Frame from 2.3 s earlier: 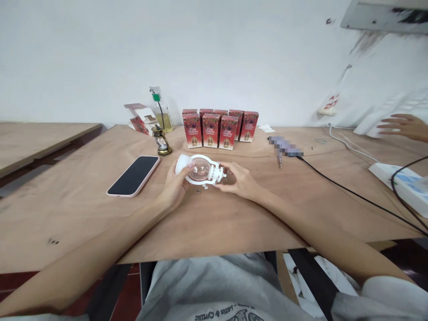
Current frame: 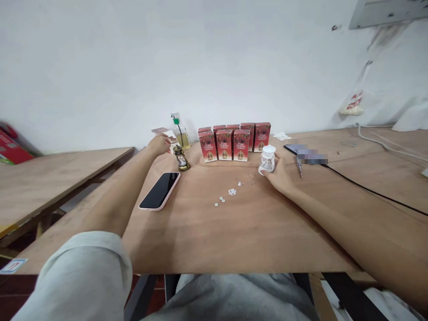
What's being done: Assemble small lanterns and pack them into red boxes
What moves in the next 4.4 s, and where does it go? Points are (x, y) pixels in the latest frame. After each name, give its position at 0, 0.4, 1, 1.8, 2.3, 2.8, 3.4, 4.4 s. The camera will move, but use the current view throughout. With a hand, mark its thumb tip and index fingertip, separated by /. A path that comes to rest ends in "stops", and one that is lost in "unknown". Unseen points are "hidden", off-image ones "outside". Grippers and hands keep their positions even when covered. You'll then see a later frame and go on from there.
red lantern box with white flaps: (164, 135) (148, 131) (123, 126) hidden hidden (211, 180) (208, 185) (206, 188)
right hand: (261, 170)/(270, 156) (265, 171)/(274, 148) (249, 191)/(244, 183) (244, 196)/(234, 184) (243, 200)/(230, 192) (242, 191)/(236, 184) (242, 188)/(233, 184) (246, 188)/(240, 182)

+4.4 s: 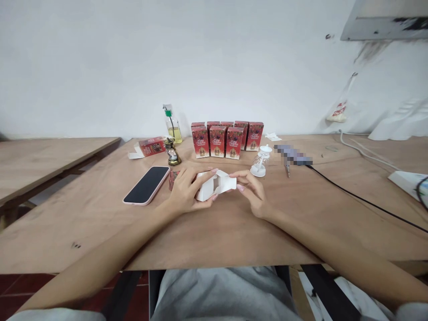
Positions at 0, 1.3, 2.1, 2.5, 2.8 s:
red lantern box with white flaps: (197, 183) (200, 187) (203, 189) stops
left hand: (214, 193)/(217, 171) (224, 206)/(227, 195) (224, 211)/(227, 203) (227, 216)/(227, 207) (228, 215)/(227, 204)
right hand: (237, 185)/(231, 179) (218, 204)/(219, 187) (220, 209)/(217, 184) (220, 218)/(213, 180) (220, 206)/(215, 179)

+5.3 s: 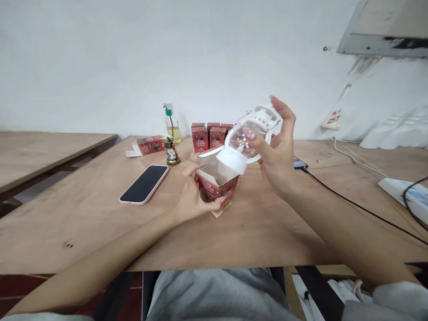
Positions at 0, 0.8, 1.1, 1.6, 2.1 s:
white mini lantern: (249, 138) (227, 165) hidden hidden hidden
left hand: (223, 198)/(205, 166) (227, 202)/(201, 161) (224, 203)/(214, 167) (223, 203)/(221, 171) (224, 201)/(200, 159)
right hand: (243, 137)/(275, 92) (224, 179)/(220, 158) (226, 170)/(218, 169) (222, 168)/(221, 133) (225, 174)/(207, 168)

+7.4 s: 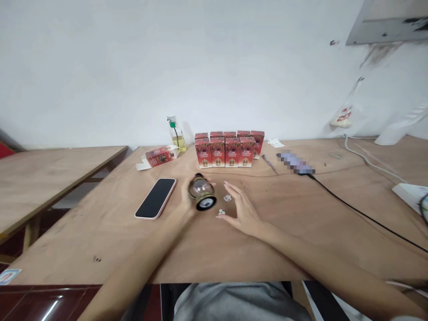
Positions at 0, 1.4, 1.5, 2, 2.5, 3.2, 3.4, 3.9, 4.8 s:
brass mini lantern: (203, 192) (244, 191) (243, 192) (239, 193) (239, 194) (236, 191) stops
silver button battery: (221, 210) hidden hidden hidden (217, 200) (225, 189) (228, 189) (231, 195) hidden
left hand: (195, 174)/(201, 177) (230, 221)/(221, 219) (228, 218)/(219, 217) (222, 204)/(220, 203) (219, 200)/(216, 205) (223, 189)/(226, 189) (227, 192)/(228, 186) (229, 194)/(230, 194) (224, 189)/(225, 189)
right hand: (220, 214)/(224, 186) (230, 196)/(239, 177) (230, 196)/(239, 177) (230, 197)/(236, 179) (233, 200)/(241, 182) (231, 198)/(239, 182) stops

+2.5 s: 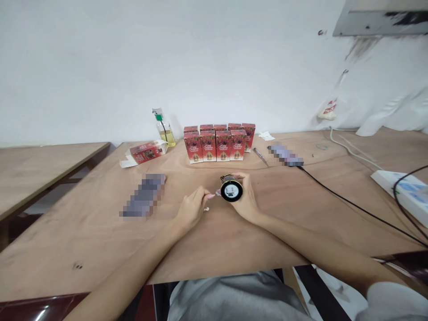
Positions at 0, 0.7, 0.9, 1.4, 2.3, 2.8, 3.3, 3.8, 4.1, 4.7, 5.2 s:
silver button battery: (208, 195) (215, 183) (219, 184) (223, 189) hidden hidden hidden hidden hidden hidden hidden
silver button battery: (208, 209) (208, 209) (208, 209) (208, 209) (208, 209) (209, 207) (210, 206) (218, 187) (222, 189) (223, 190) hidden
left hand: (210, 195)/(207, 200) (214, 183)/(217, 184) (218, 186)/(219, 181) (221, 189)/(221, 188) (215, 184)/(216, 183) (212, 215)/(207, 208) (212, 210)/(208, 209) (215, 187)/(213, 186) (218, 191)/(218, 190) (216, 190)/(219, 190) (212, 185)/(216, 186)
right hand: (225, 194)/(232, 176) (222, 192)/(231, 176) (222, 192)/(230, 176) (222, 194)/(229, 176) (222, 194)/(228, 175) (226, 187)/(231, 170) (226, 189)/(230, 171) (223, 193)/(226, 175) stops

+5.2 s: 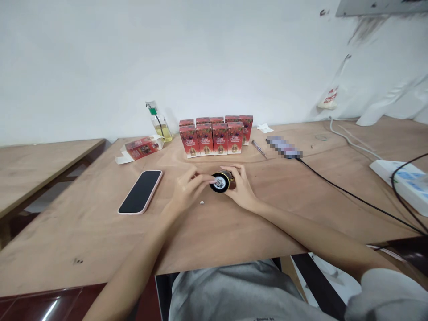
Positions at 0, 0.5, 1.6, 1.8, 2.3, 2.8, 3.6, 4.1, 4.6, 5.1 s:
silver button battery: (202, 202) (201, 202) (206, 179) (205, 174) (218, 183) (218, 183) (217, 183) (218, 184) (219, 183) hidden
left hand: (208, 179)/(212, 180) (206, 206)/(202, 201) (207, 179)/(205, 179) (203, 175)/(203, 176) (214, 183)/(217, 183) (212, 183)/(217, 184) (210, 183)/(215, 183) (211, 184)/(216, 184) (210, 184)/(219, 183) (216, 188)/(222, 180)

